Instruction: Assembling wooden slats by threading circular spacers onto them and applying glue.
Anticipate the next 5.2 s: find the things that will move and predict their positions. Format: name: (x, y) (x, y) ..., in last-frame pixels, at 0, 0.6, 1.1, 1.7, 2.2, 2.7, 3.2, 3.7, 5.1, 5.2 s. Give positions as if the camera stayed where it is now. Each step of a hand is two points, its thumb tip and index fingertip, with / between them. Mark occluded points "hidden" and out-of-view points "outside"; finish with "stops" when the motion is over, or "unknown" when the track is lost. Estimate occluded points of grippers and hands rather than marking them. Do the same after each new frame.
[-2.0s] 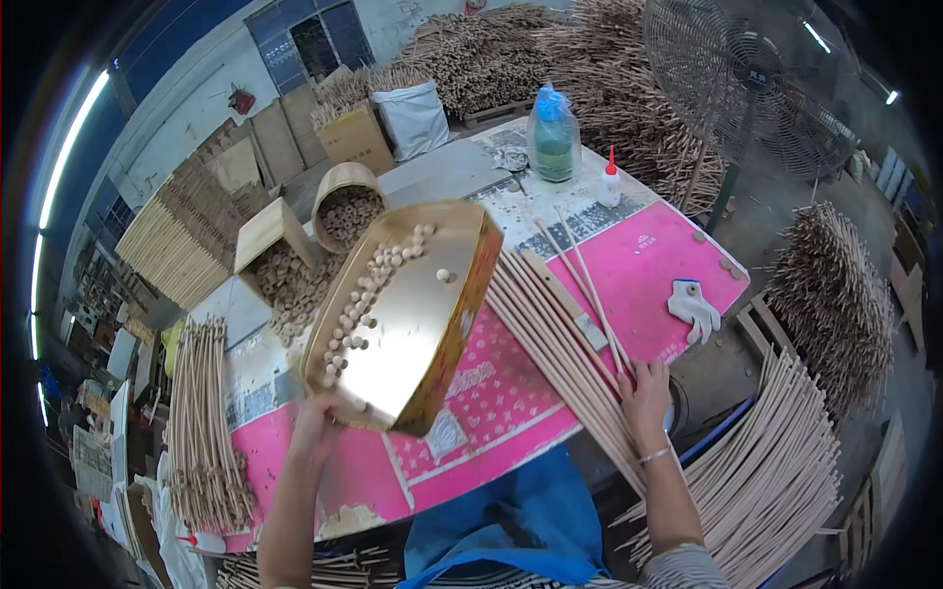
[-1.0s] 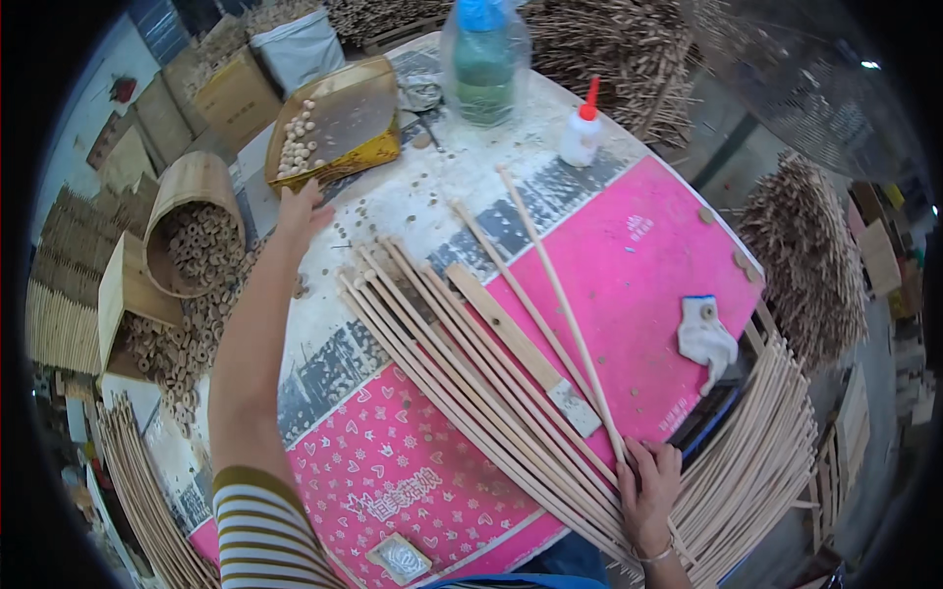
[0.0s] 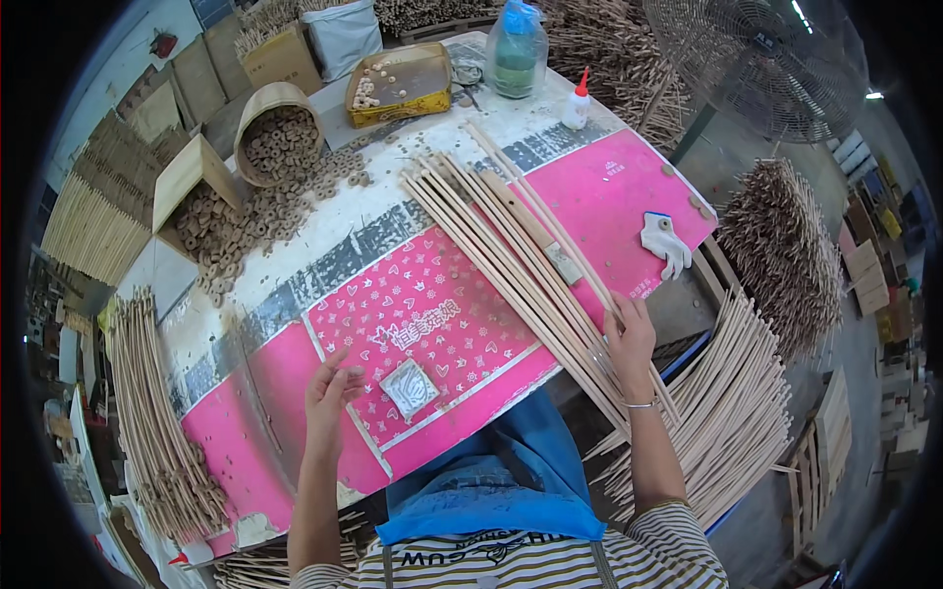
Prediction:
bundle of bead-tipped wooden sticks: (523, 280) (501, 255) (470, 266) (448, 288) (436, 273) (477, 300) stops
small round brown disc: (464, 100) (464, 100) (464, 100) (461, 105) (448, 119) (417, 160) (414, 176) (395, 329) (404, 442) (404, 441)
thin dark pen: (473, 97) (473, 97) (473, 97) (473, 97) (473, 97) (473, 97) (480, 104) (493, 279) (462, 430) (461, 430)
left hand: (343, 371)/(345, 351) (354, 401)/(356, 381) (408, 332)/(399, 289) (459, 300)/(461, 256) (446, 281)/(445, 237) (428, 185)/(422, 160) (433, 196)/(427, 178) (444, 349)/(426, 312) (436, 440)/(409, 426) (436, 440)/(410, 426)
right hand: (610, 314)/(615, 296) (582, 374)/(597, 323) (573, 377)/(574, 325) (478, 125)/(470, 106) (459, 117)/(451, 116) (441, 151)/(433, 151) (494, 115)/(498, 117) (475, 303)/(487, 294) (434, 431)/(440, 428) (435, 430)/(440, 427)

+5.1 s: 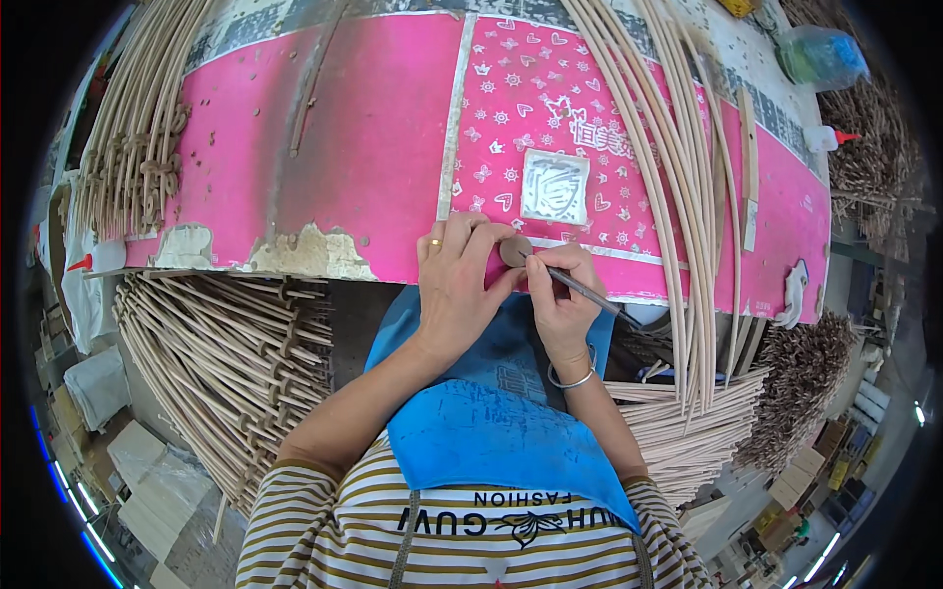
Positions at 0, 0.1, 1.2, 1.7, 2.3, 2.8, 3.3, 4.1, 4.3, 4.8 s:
small round brown disc: (514, 250) (512, 247) (510, 234) (510, 236) (523, 241) (534, 244) (734, 94) (767, 56) (779, 76) (761, 53)
thin dark pen: (582, 290) (582, 288) (576, 284) (576, 285) (579, 286) (655, 282) (805, 152) (791, 46) stops
right hand: (529, 258)/(538, 260) (530, 257)/(540, 259) (526, 262)/(536, 264) (526, 262)/(537, 262) (530, 261)/(540, 263) (564, 259)/(575, 258) (764, 163)/(765, 159) (740, 70)/(727, 59) (749, 91)/(731, 83) (749, 56)/(744, 56)

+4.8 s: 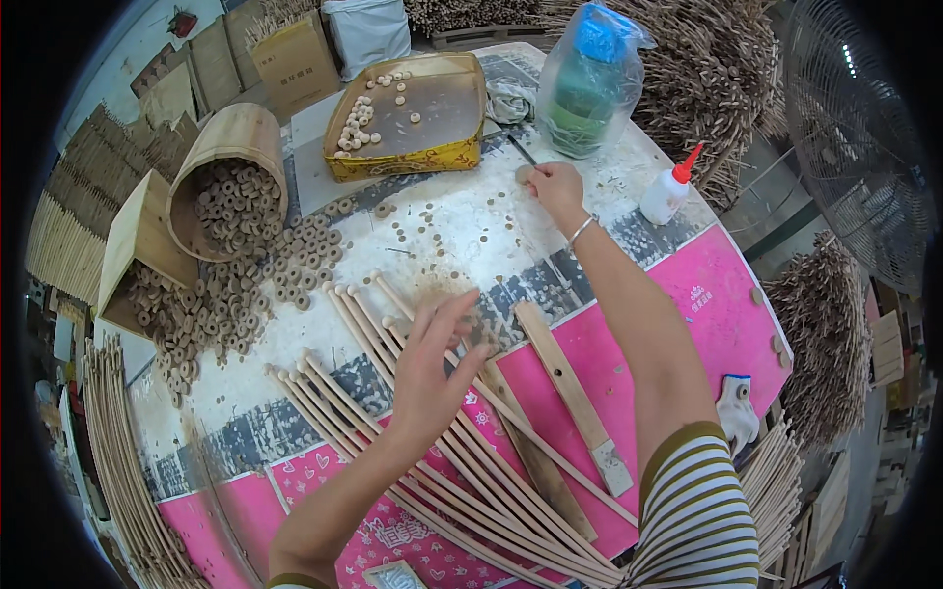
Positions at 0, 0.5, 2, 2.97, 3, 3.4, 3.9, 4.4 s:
bundle of bead-tipped wooden sticks: (449, 454) (449, 454) (449, 454) (449, 454) (449, 454) (449, 454) (472, 454) (457, 416)
small square silver packet: (393, 579) (393, 579) (415, 531) (597, 225) stops
left hand: (481, 352)/(471, 296) (431, 413)/(427, 367) (417, 588)/(376, 559) (412, 553)/(394, 526) (411, 554)/(392, 526) (405, 571)/(399, 553) outside outside/(428, 568)
right hand: (526, 176)/(524, 179) (522, 173)/(531, 166) outside/(500, 570) (619, 340)/(630, 308) (622, 365)/(632, 332) (656, 506)/(665, 493) (584, 573)/(610, 526) outside/(570, 558)

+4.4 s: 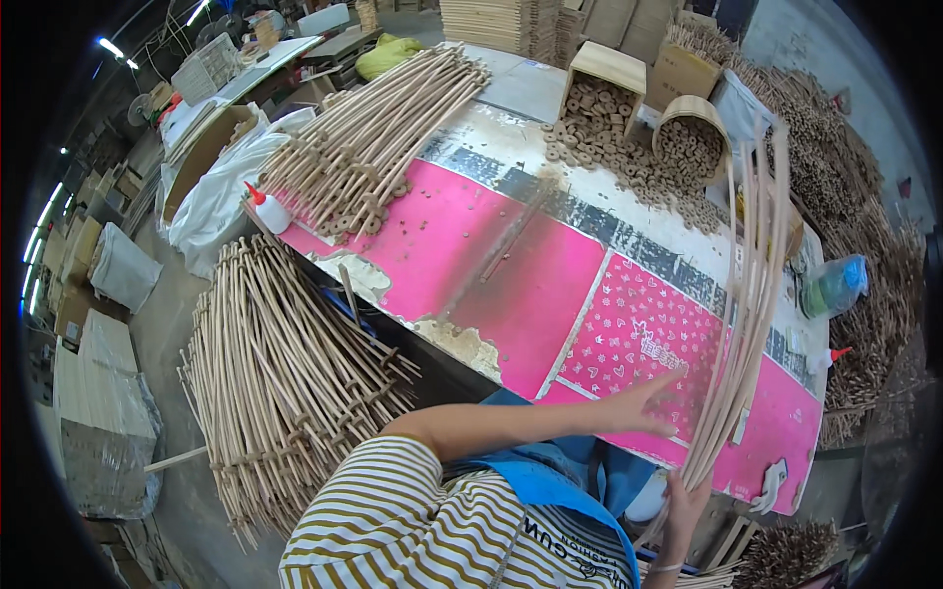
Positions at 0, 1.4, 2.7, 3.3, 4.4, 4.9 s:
bundle of bead-tipped wooden sticks: (744, 324) (579, 376) (580, 369) (600, 368) (581, 365) (588, 331)
handful of brown ring spacers: hidden hidden (695, 206) (701, 211) (679, 206) (660, 131)
left hand: (668, 431)/(683, 367) (525, 319)/(554, 298) (642, 232)/(654, 206) (701, 242)/(708, 228) (670, 225)/(681, 221) (654, 118)/(658, 122)
right hand: (670, 473)/(692, 452) (611, 401)/(630, 381) (623, 413)/(630, 387) (620, 415)/(627, 391) (627, 418)/(636, 390) (661, 386)/(667, 366)

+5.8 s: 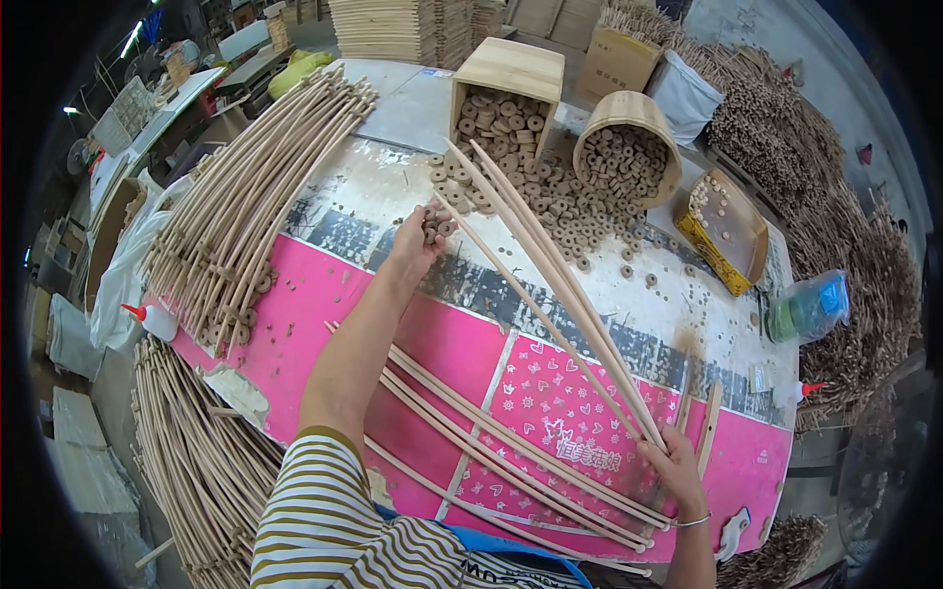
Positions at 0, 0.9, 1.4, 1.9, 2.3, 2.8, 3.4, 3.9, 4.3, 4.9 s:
bundle of bead-tipped wooden sticks: (560, 294) (539, 273) (551, 250) (521, 295) (524, 301) (511, 280) (513, 282) (541, 296) (527, 330) (523, 320)
handful of brown ring spacers: (438, 224) (494, 281) (406, 242) (389, 226) (399, 235) (416, 247) (439, 281) (385, 261) stops
left hand: (416, 207)/(438, 204) (494, 250)/(499, 257) (411, 224)/(414, 214) (392, 208)/(391, 195) (405, 212)/(403, 198) (427, 226)/(417, 216) (447, 262)/(449, 251) (382, 231)/(396, 225) (371, 227)/(388, 219) (391, 229)/(392, 217)
right hand: (640, 444)/(641, 443) (612, 406)/(616, 407) (626, 385)/(626, 378) (613, 426)/(611, 418) (609, 426)/(608, 419) (590, 405)/(590, 395) (578, 377)/(578, 369) (614, 400)/(610, 400) (601, 427)/(597, 424) (601, 428)/(598, 426)

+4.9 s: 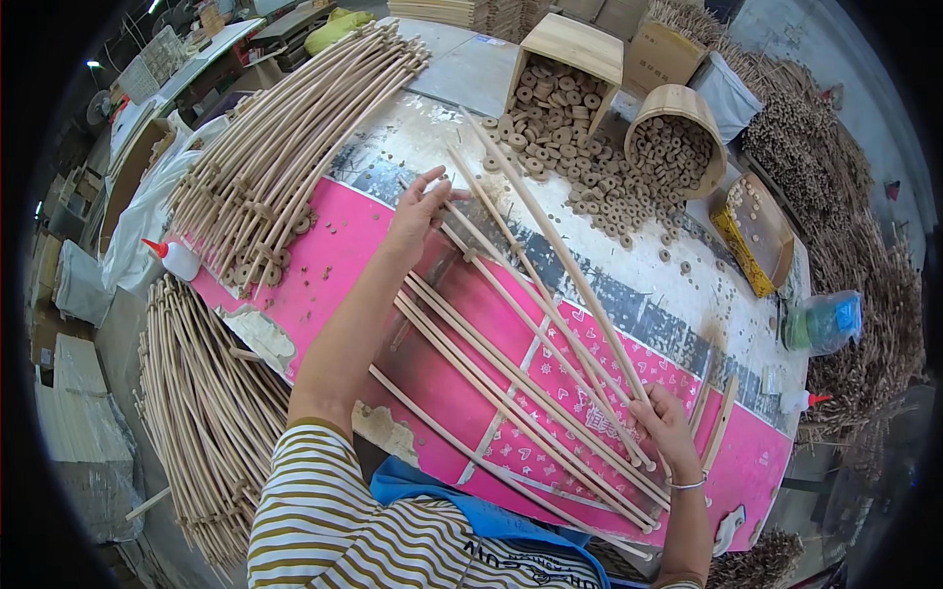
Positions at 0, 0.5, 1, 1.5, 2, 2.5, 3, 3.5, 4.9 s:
bundle of bead-tipped wooden sticks: (567, 287) (576, 275) (564, 297) (545, 308) (552, 285) (542, 304) (547, 328) (526, 394) (516, 412)
handful of brown ring spacers: (435, 208) (462, 245) (422, 199) (423, 199) (507, 242) (414, 205) (445, 225) (444, 306) hidden
left hand: (446, 182)/(445, 172) (483, 237)/(474, 225) (423, 185)/(428, 173) (424, 178)/(429, 165) (509, 223)/(507, 212) (393, 180)/(422, 176) (449, 201)/(468, 200) (465, 302)/(473, 294) (440, 363)/(451, 356)
right hand: (631, 402)/(626, 400) (629, 340)/(631, 332) (644, 399)/(637, 392) (633, 413)/(627, 409) (607, 365)/(600, 359) (630, 406)/(628, 387) (623, 408)/(620, 394) (563, 421)/(578, 405) (544, 473)/(556, 455)

